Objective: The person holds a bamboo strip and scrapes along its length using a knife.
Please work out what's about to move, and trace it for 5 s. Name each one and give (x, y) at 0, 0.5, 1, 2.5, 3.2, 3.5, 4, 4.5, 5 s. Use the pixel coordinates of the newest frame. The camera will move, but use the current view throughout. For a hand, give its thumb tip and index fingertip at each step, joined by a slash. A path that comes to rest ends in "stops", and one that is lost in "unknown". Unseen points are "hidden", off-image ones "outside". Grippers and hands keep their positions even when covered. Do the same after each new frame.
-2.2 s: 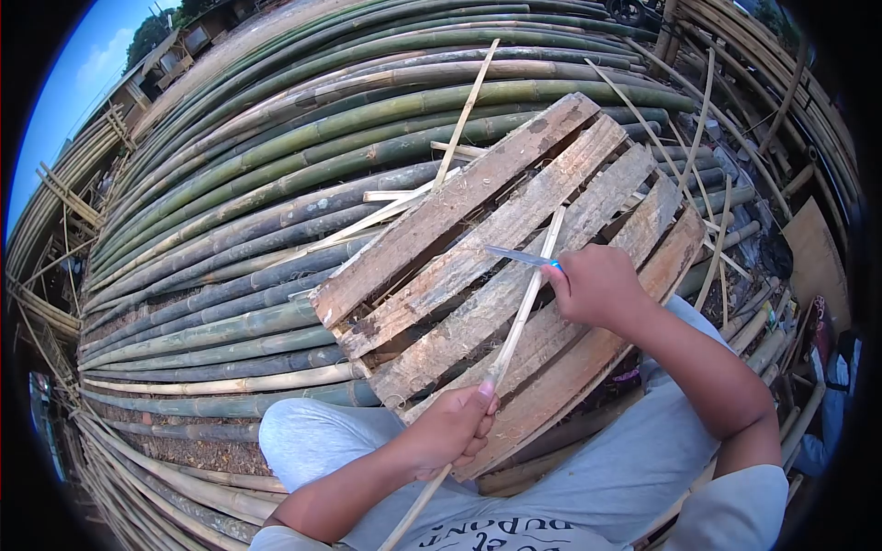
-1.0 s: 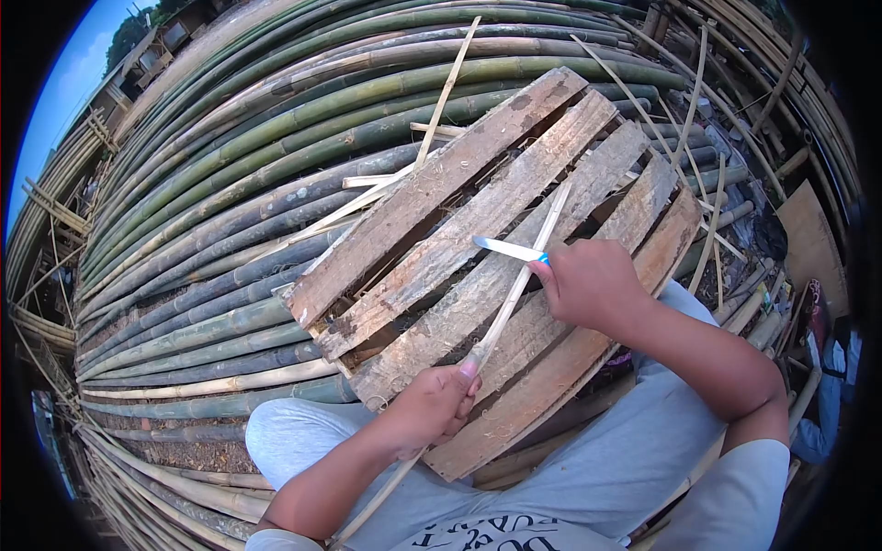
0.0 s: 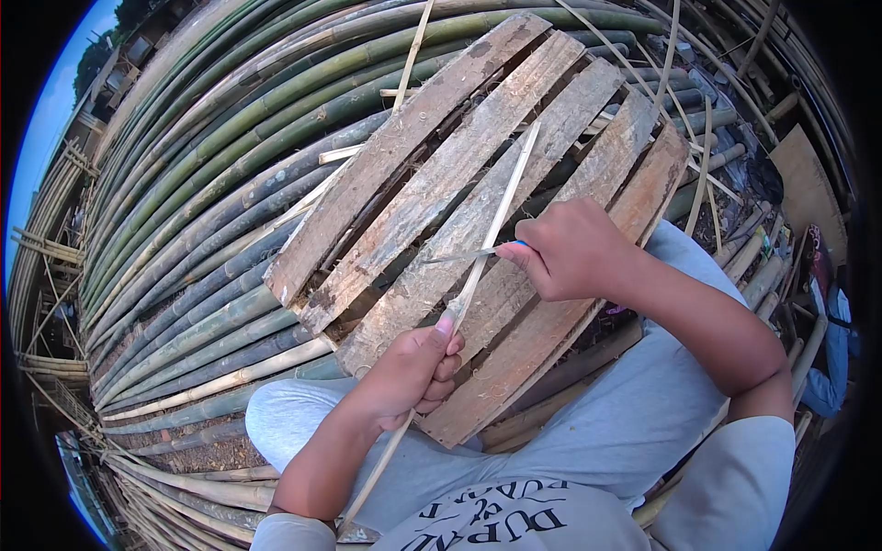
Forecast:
pale bamboo strip: (464, 295) (452, 307) (455, 312) (462, 330) (442, 317) (446, 321) (450, 322) (450, 334) (455, 334)
knife with blue handle: (478, 253) (524, 145) (509, 175) (539, 186) (501, 218) (498, 223) (478, 247) (480, 232) (472, 268)
left hand: (447, 314)/(450, 354) (432, 329)/(436, 370) (432, 338)/(434, 381) (438, 354)/(437, 395) (421, 346)/(423, 386) (430, 354)/(435, 390) (436, 352)/(438, 385) (433, 363)/(437, 399) (431, 368)/(433, 404)
right hand: (509, 245)/(547, 252) (532, 176)/(562, 191) (520, 200)/(553, 205) (543, 235)/(570, 237) (528, 237)/(556, 239) (518, 249)/(550, 250) (503, 258)/(538, 253) (504, 249)/(539, 253) (509, 258)/(543, 263)

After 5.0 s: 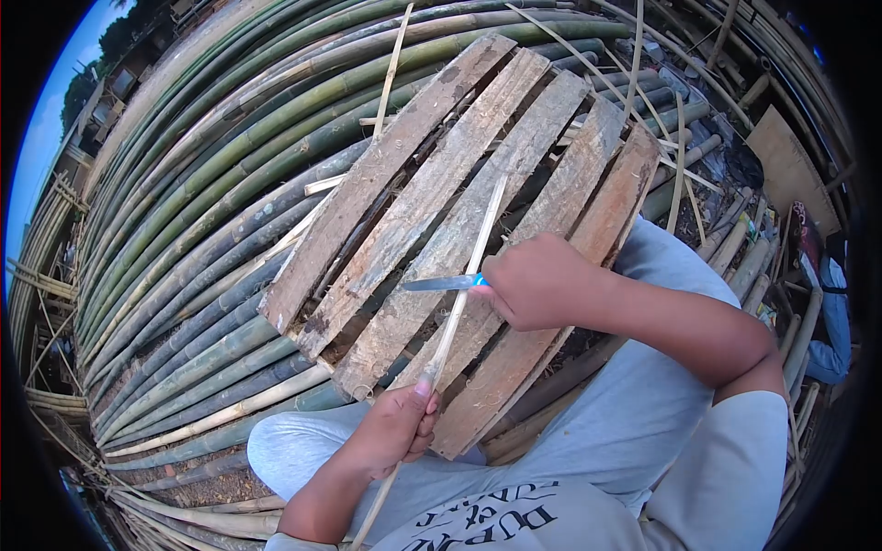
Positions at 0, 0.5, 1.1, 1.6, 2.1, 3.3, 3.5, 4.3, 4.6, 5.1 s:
pale bamboo strip: (444, 346) (445, 348) (446, 346) (446, 354) (445, 353) (463, 347) (479, 348) (528, 330) (520, 260) (431, 238)
knife with blue handle: (455, 282) (490, 220) (498, 216) (505, 222) (472, 289) (494, 234) (501, 229) (554, 197) (553, 141) (461, 207)
left hand: (424, 379)/(428, 414) (426, 380)/(432, 416) (425, 381)/(430, 415) (425, 384)/(431, 418) (427, 383)/(432, 417) (447, 383)/(454, 415) (461, 383)/(469, 413) (518, 369)/(521, 392) (491, 294)/(510, 333) (421, 259)/(440, 297)
right hand: (488, 270)/(522, 272) (508, 240)/(540, 247) (519, 246)/(547, 250) (521, 262)/(539, 258) (507, 288)/(534, 285) (493, 263)/(537, 291) (497, 257)/(537, 286) (559, 228)/(566, 253) (551, 170)/(560, 198) (482, 218)/(501, 216)

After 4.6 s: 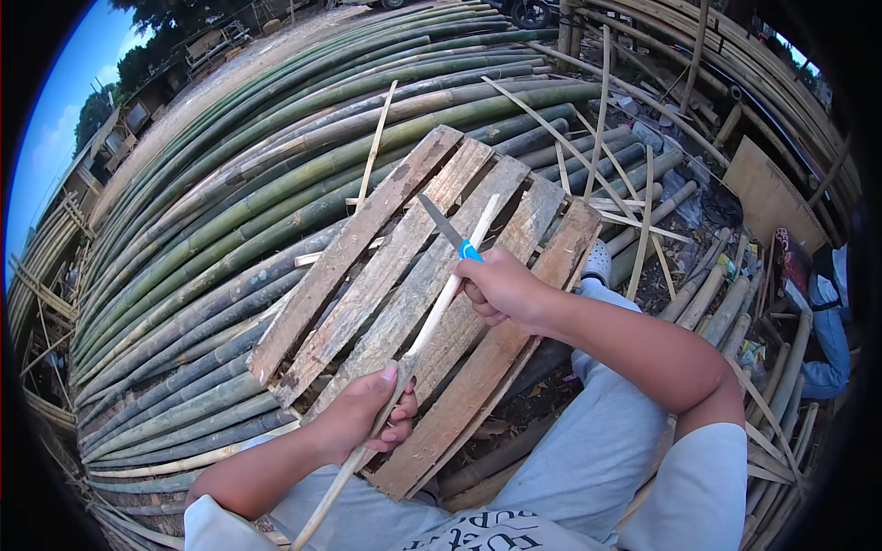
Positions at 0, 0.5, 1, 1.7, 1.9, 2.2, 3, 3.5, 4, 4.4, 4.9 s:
pale bamboo strip: (420, 340) (365, 321) (344, 332) (337, 387) (338, 392) (341, 394) stops
knife with blue handle: (456, 241) (389, 296) (371, 283) (360, 338) (386, 286) (361, 340) (366, 343) (358, 335) (377, 312) (386, 290) (363, 346)
left hand: (393, 365)/(412, 394) (357, 336)/(371, 365) (335, 350)/(342, 383) (323, 403)/(330, 438) stops
right hand: (453, 266)/(463, 288) (402, 305)/(423, 302) (383, 300)/(411, 297) (379, 332)/(410, 338) (400, 302)/(429, 313) (377, 340)/(411, 344) (385, 336)/(416, 336) (372, 337)/(406, 338) (391, 311)/(421, 312) (393, 303)/(422, 305) (379, 339)/(409, 337)

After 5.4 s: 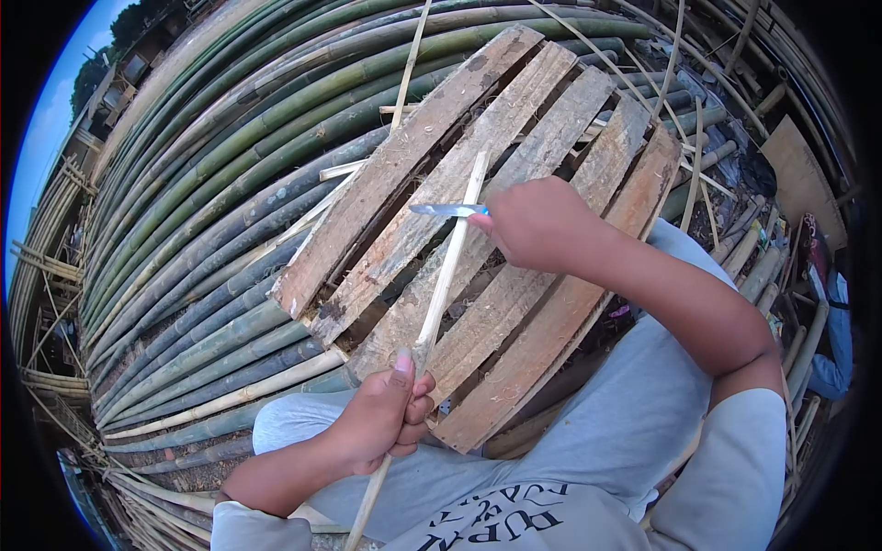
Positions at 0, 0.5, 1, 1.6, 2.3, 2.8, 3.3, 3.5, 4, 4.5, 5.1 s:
knife with blue handle: (462, 211) (479, 184) (492, 181) (472, 202) (509, 158) (448, 253) (446, 264) (452, 248) (448, 248) (453, 237) (449, 265)
right hand: (482, 214)/(518, 223) (489, 216)/(522, 224) (504, 202)/(530, 206) (496, 208)/(528, 213) (512, 186)/(542, 196) (478, 261)/(510, 262) (472, 273)/(507, 270) (474, 273)/(507, 268) (474, 256)/(507, 254) (481, 239)/(511, 236) (487, 237)/(516, 240)

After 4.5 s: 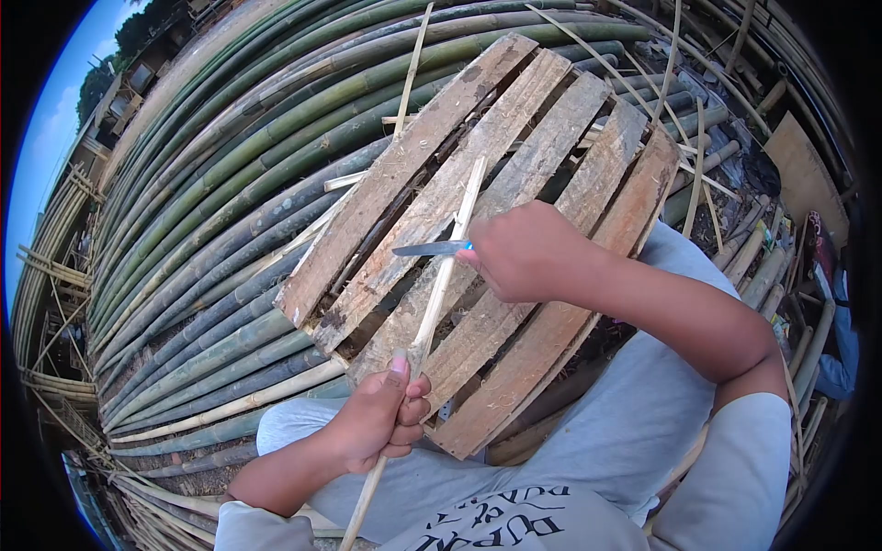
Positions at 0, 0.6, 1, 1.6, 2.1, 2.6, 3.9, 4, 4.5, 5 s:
knife with blue handle: (445, 248) (442, 275) (454, 235) (478, 193) (468, 204) (447, 261) (460, 218) (446, 258) (469, 223) (465, 251)
right hand: (473, 249)/(503, 246) (478, 247)/(508, 250) (478, 249)/(510, 253) (483, 231)/(512, 234) (483, 230)/(512, 237) (480, 238)/(509, 241) (483, 231)/(512, 235) (481, 236)/(511, 240) (487, 231)/(519, 238) (493, 250)/(526, 257)

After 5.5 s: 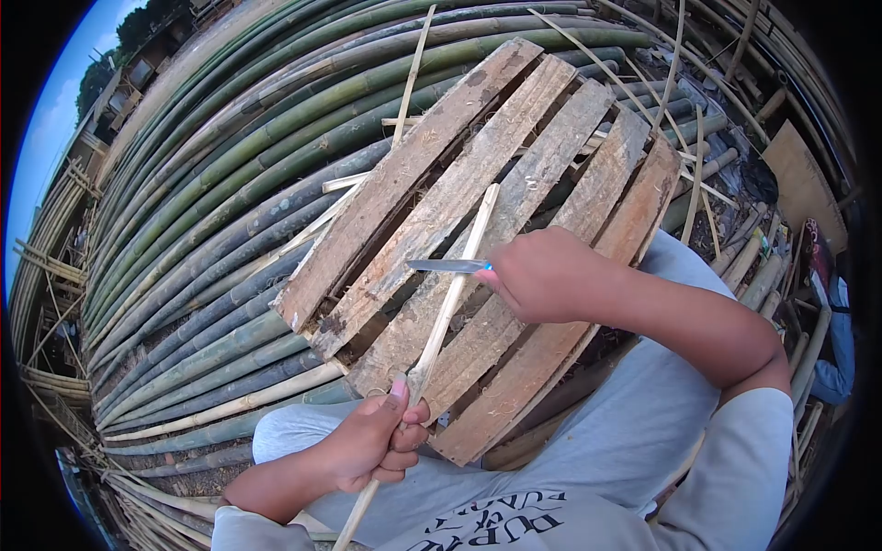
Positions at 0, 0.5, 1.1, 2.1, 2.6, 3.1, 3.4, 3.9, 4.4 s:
knife with blue handle: (463, 266) (473, 257) (482, 241) (472, 237) (490, 211) (501, 206) (488, 222) (446, 290) (452, 293)
right hand: (496, 258)/(529, 262) (504, 251)/(537, 256) (506, 248)/(538, 251) (495, 242)/(530, 256) (504, 224)/(534, 240) (513, 219)/(544, 234) (505, 241)/(539, 262) (473, 290)/(507, 301) (478, 295)/(511, 297)

